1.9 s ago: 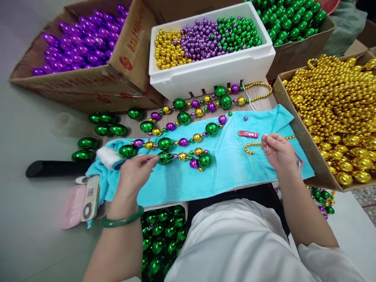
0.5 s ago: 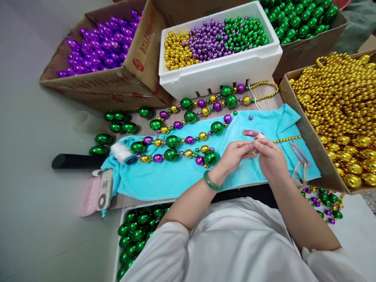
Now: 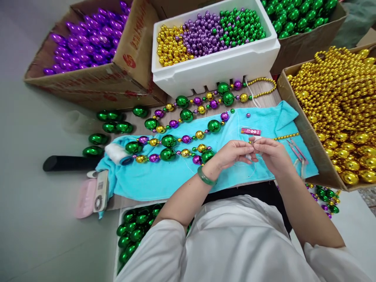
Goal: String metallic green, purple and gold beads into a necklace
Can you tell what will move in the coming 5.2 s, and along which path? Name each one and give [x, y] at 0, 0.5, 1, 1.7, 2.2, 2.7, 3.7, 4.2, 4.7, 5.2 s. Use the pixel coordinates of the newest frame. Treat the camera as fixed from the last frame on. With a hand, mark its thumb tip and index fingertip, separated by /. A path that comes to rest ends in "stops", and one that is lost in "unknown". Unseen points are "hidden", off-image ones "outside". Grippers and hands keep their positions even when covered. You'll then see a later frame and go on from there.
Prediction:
small gold bead strand: [274, 139] [276, 139] [274, 140] [271, 140] [276, 140] [267, 144] [278, 138] stops
left hand: [257, 149]/[257, 153] [255, 150]/[253, 153] [261, 161]/[256, 165] [257, 147]/[256, 148] [260, 141]/[261, 143] [246, 130]/[248, 129] [262, 145]/[261, 147] [260, 139]/[259, 143] [254, 136]/[255, 139] [258, 138]/[256, 143]
right hand: [254, 146]/[256, 148] [257, 150]/[255, 146] [259, 160]/[251, 150] [270, 142]/[269, 145] [261, 148]/[258, 151] [270, 143]/[269, 146] [261, 143]/[258, 147] [262, 137]/[262, 140] [263, 139]/[261, 140] [260, 142]/[257, 143]

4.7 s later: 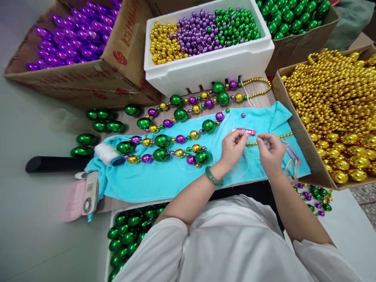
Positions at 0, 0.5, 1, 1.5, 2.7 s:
small gold bead strand: [270, 139] [271, 139] [262, 144] [261, 142] [269, 136]
left hand: [248, 136]/[249, 140] [251, 138]/[249, 144] [239, 144]/[238, 148] [225, 144]/[223, 146] [262, 139]/[261, 138]
right hand: [256, 139]/[255, 140] [253, 143]/[250, 144] [261, 147]/[261, 149] [298, 130]/[295, 133] [283, 134]/[280, 134]

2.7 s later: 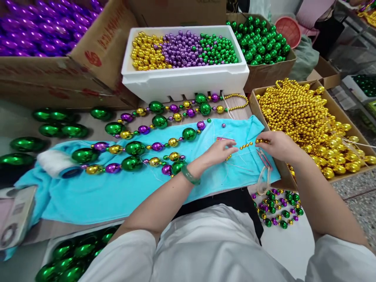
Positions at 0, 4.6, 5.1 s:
large green, purple and gold bead strand: [133, 157] [141, 161] [119, 168]
left hand: [239, 149]/[239, 148] [123, 174]/[125, 171] [149, 194]/[159, 188]

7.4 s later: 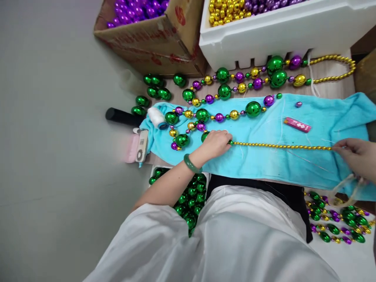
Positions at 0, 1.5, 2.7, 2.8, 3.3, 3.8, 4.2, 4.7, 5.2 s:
large green, purple and gold bead strand: [200, 125] [198, 127] [204, 125] [205, 125] [208, 125] [210, 124] [213, 124] [216, 124] [219, 123]
small gold bead strand: [283, 146] [286, 147] [289, 146] [289, 146] [279, 145] [274, 145] [274, 145] stops
left hand: [229, 146]/[229, 142] [240, 145]/[240, 143] [253, 145]/[254, 143] [255, 146]/[256, 142] [258, 145]/[258, 143] [265, 145]/[264, 143] [275, 147]/[273, 142] [277, 146]/[277, 141] [279, 144]/[280, 142]

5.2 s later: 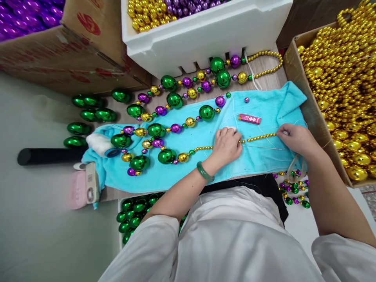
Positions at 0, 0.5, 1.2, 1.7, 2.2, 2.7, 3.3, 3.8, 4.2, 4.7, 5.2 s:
large green, purple and gold bead strand: [157, 143] [159, 142] [162, 141] [163, 141] [164, 140] [165, 139] [160, 142] [152, 149] [156, 147] stops
left hand: [240, 143]/[241, 140] [246, 140]/[246, 139] [254, 139]/[254, 137] [263, 139]/[262, 134] [262, 137]/[261, 133] [267, 135]/[265, 134] [277, 135]/[275, 132] [217, 151]/[217, 147] [198, 154]/[200, 149] [201, 154]/[202, 148] [203, 152]/[205, 149]

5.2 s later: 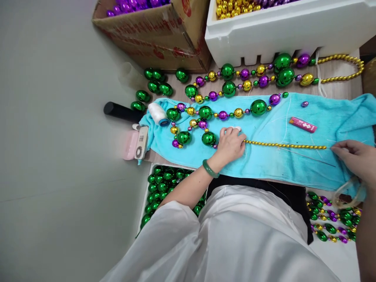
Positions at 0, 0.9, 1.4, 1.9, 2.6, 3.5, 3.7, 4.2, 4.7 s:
large green, purple and gold bead strand: [203, 125] [204, 124] [206, 124] [206, 124] [208, 123] [211, 123] [211, 122] [214, 121] [214, 121]
small gold bead strand: [284, 146] [282, 145] [279, 145] [280, 144] [278, 144] [278, 143] stops
left hand: [243, 143]/[244, 140] [254, 144]/[255, 141] [260, 145]/[261, 140] [264, 146]/[265, 140] [276, 145]/[276, 141] [283, 145]/[284, 142] [290, 146]/[290, 141] [296, 146]/[295, 142] [297, 145]/[296, 143]

